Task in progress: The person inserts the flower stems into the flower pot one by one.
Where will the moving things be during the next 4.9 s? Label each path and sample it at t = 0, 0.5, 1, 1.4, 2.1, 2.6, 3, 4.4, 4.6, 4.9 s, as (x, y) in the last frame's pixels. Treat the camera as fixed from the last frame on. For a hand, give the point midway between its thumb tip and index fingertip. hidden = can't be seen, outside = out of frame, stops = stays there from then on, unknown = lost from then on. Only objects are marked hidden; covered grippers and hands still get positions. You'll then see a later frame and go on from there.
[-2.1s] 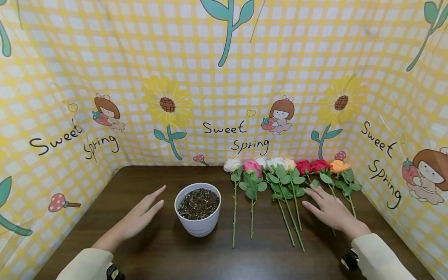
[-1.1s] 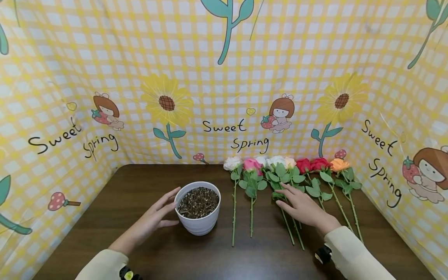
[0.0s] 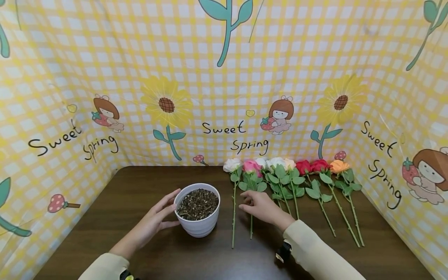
pale pink rose: (234, 190) (234, 190) (234, 190) (235, 189) (233, 166) (227, 143) (222, 130) (183, 141) (179, 143) (177, 148)
right hand: (232, 199) (226, 202) (224, 205) (226, 203) (225, 187) (222, 169) (215, 160) (178, 168) (176, 170) (175, 174)

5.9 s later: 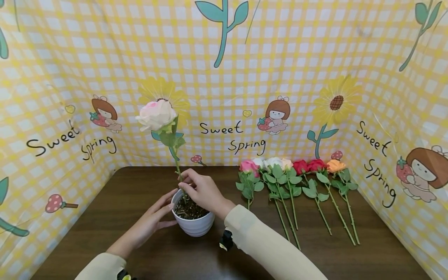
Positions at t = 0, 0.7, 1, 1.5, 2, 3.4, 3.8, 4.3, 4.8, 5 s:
right hand: (173, 181) (171, 183) (172, 184) (173, 185) (172, 185) (170, 188) (171, 187) (182, 184) (207, 185) (218, 190)

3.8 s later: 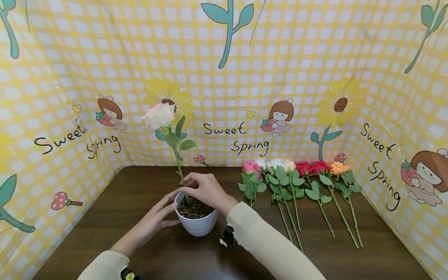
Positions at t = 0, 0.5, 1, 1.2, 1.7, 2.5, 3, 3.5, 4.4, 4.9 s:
bright pink rose: (252, 187) (252, 187) (252, 187) (252, 187) (251, 187) (248, 189) (247, 181) (245, 166) (228, 142) (209, 145)
right hand: (174, 187) (185, 183) (210, 185) (221, 190) (241, 203) (243, 204) (242, 197) (237, 180) (215, 161) (195, 161)

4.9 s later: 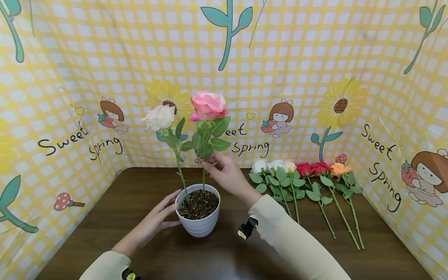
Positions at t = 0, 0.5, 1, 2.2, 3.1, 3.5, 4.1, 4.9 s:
bright pink rose: (205, 145) (197, 154) (192, 158) (192, 163) stops
right hand: (195, 162) (189, 169) (186, 173) (187, 181) (185, 181) (186, 182) (186, 183) (192, 179)

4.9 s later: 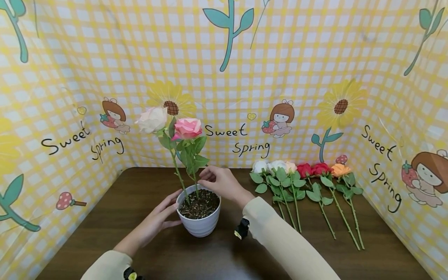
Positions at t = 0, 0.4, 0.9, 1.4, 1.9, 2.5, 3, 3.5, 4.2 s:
white rose: (276, 197) (276, 197) (276, 197) (276, 197) (276, 197) (271, 195) (268, 192) (269, 186) (264, 167)
right hand: (193, 179) (204, 179) (226, 183) (253, 195) (270, 205) (269, 210) (267, 206) (266, 200) (255, 186)

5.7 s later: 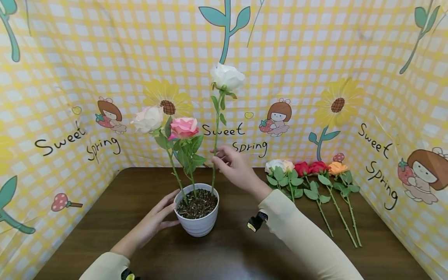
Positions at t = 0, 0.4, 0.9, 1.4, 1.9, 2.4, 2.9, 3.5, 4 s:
white rose: (217, 131) (208, 138) (203, 145) (199, 151) (201, 152) stops
right hand: (205, 156) (198, 162) (195, 170) (192, 174) stops

